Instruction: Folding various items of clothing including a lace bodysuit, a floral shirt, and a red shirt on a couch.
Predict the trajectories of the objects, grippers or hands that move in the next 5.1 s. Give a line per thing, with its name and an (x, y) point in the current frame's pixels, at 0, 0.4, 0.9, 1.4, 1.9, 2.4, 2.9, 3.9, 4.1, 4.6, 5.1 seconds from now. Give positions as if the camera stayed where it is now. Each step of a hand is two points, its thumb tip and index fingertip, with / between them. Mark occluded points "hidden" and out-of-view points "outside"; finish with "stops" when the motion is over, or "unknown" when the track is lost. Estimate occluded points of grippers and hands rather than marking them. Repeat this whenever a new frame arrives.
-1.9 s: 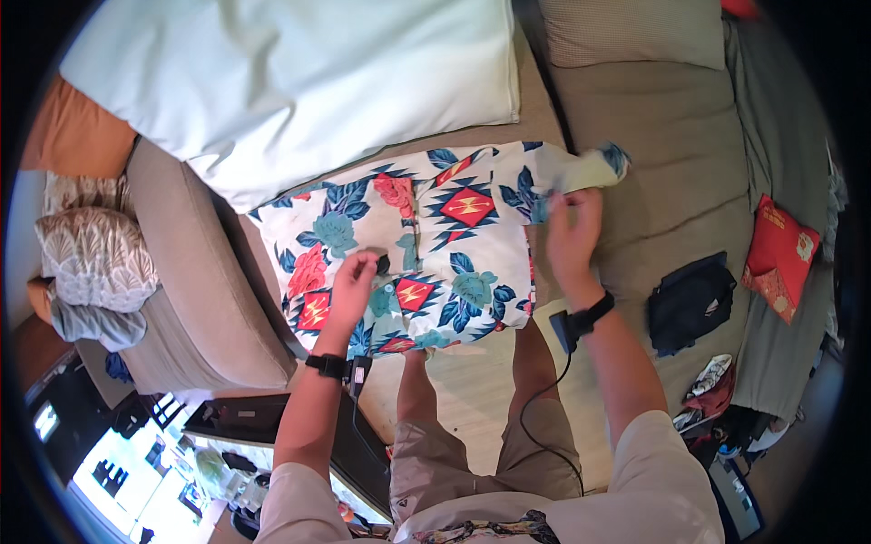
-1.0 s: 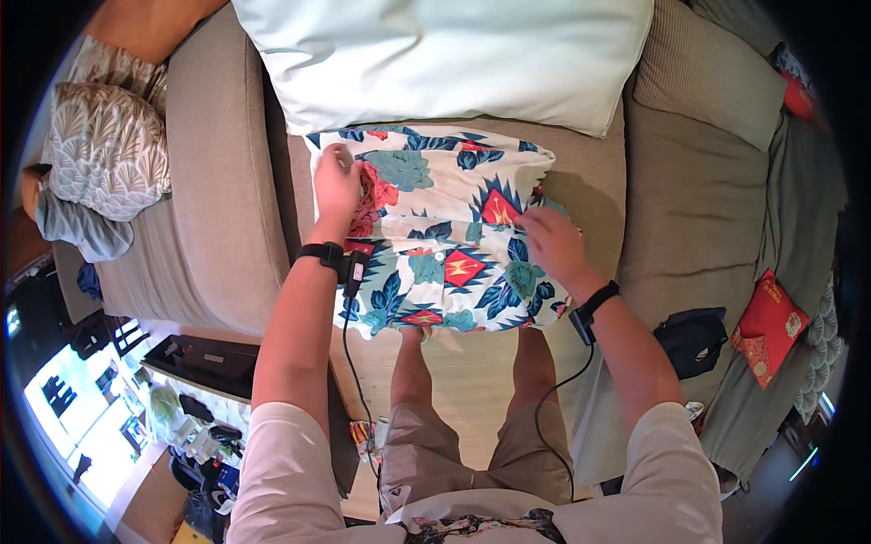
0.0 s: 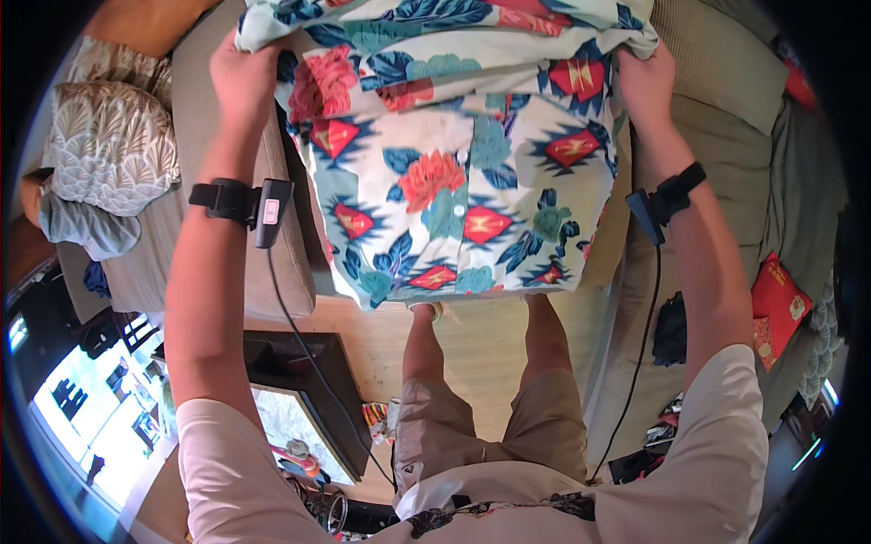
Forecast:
white floral shirt: (456, 143) (456, 173) (459, 184) (459, 186) (517, 180) (509, 181) (512, 186) (652, 358) (693, 388) (691, 338) (690, 338)
left hand: (283, 37)/(278, 22) (327, 218)/(341, 209) (368, 188)/(371, 161) (345, 180)/(313, 181) (493, 186)/(472, 137) (438, 172)/(415, 163) (472, 211)/(457, 213) (647, 341)/(641, 325) (714, 366)/(711, 347) (682, 315)/(680, 294) (654, 312)/(652, 304)
right hand: (614, 43)/(616, 24) (573, 216)/(555, 209) (558, 233)/(540, 219) (550, 209)/(543, 192) (527, 205)/(497, 191) (545, 231)/(539, 221) (566, 241)/(588, 231) (656, 384)/(655, 364) (693, 409)/(694, 395) (671, 377)/(668, 370) (647, 416)/(649, 415)

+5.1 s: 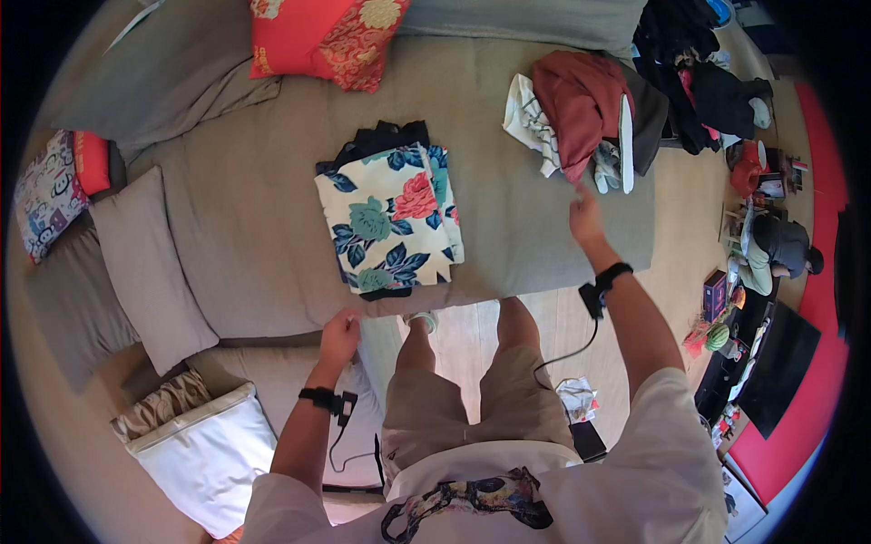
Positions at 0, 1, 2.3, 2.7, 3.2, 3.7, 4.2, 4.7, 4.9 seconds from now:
red shirt with lace trim: (578, 106) (538, 256) (245, 484) (217, 489) (193, 457) outside (294, 502) (308, 475) (312, 466)
left hand: (358, 321)/(356, 312) (533, 307)/(552, 284) outside outside outside unknown
right hand: (568, 198)/(572, 185) (626, 276)/(634, 245) unknown

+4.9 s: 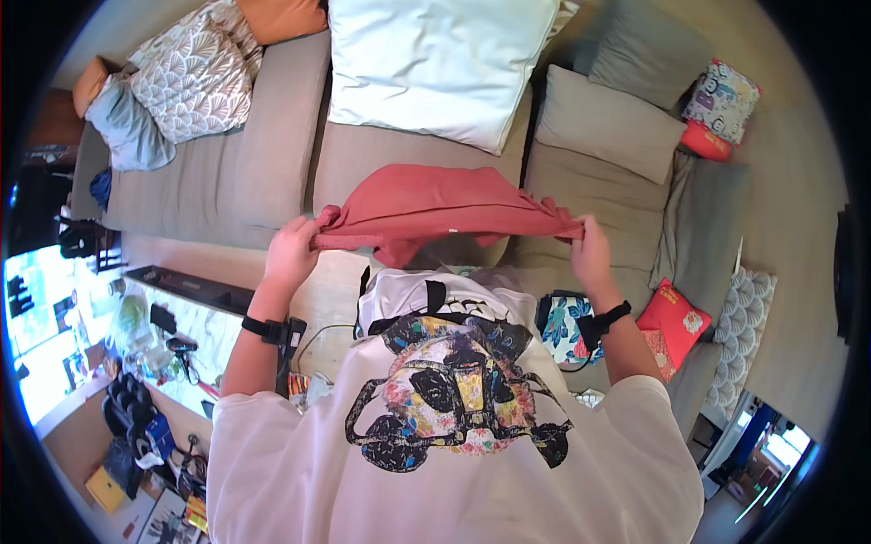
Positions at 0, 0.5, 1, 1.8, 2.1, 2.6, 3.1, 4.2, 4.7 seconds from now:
red shirt with lace trim: (438, 208) (439, 272) (405, 207) (430, 177) (408, 188) (433, 203) (418, 193) (448, 145) (428, 190)
left hand: (314, 242)/(316, 235) (298, 325)/(286, 315) (326, 146)/(312, 148) (384, 144)/(384, 153) (450, 194)/(446, 203) (498, 250)/(494, 256) (486, 251)/(493, 247) (428, 195)/(428, 179) (410, 165)/(427, 165)
right hand: (576, 233)/(576, 221) (567, 302)/(575, 305) (518, 162)/(523, 160) (393, 187)/(389, 183) (402, 203)/(398, 197) (429, 201)/(433, 185) (412, 208)/(423, 183) (467, 124)/(444, 121) (456, 179)/(448, 179)

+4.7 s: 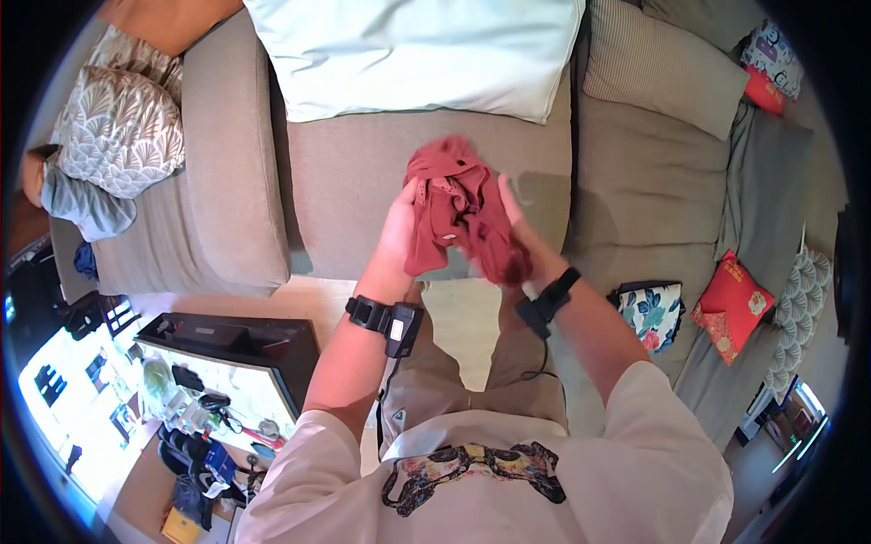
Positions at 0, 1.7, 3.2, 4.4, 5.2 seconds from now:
red shirt with lace trim: (460, 207) (451, 241) (453, 241) (438, 221) (429, 198)
left hand: (425, 179)/(453, 172) (394, 253)/(405, 223) (305, 129)/(298, 122) (368, 305)/(369, 306) (308, 222)/(303, 229)
right hand: (497, 178)/(482, 176) (471, 266)/(494, 249) (557, 133)/(548, 124) (539, 281)/(542, 281) (567, 157)/(575, 155)

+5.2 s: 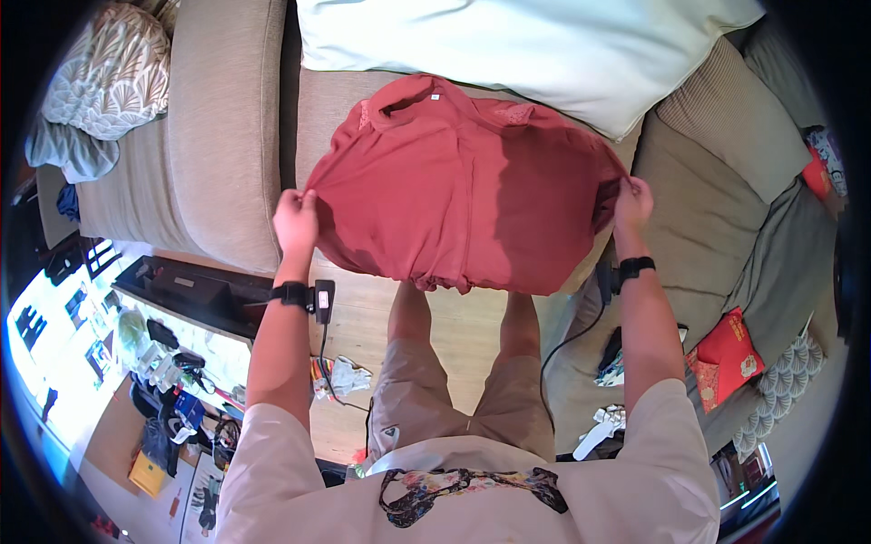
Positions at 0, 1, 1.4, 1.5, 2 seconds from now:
red shirt with lace trim: (463, 190) (460, 189) (480, 193) stops
left hand: (311, 193)/(303, 200) (518, 192)/(517, 180) (562, 189)/(555, 182) (573, 190)/(565, 188) (537, 186)/(546, 199)
right hand: (622, 179)/(630, 178) (606, 220)/(609, 216) (578, 206)/(597, 195) (579, 207)/(595, 202) (560, 242)/(558, 226)

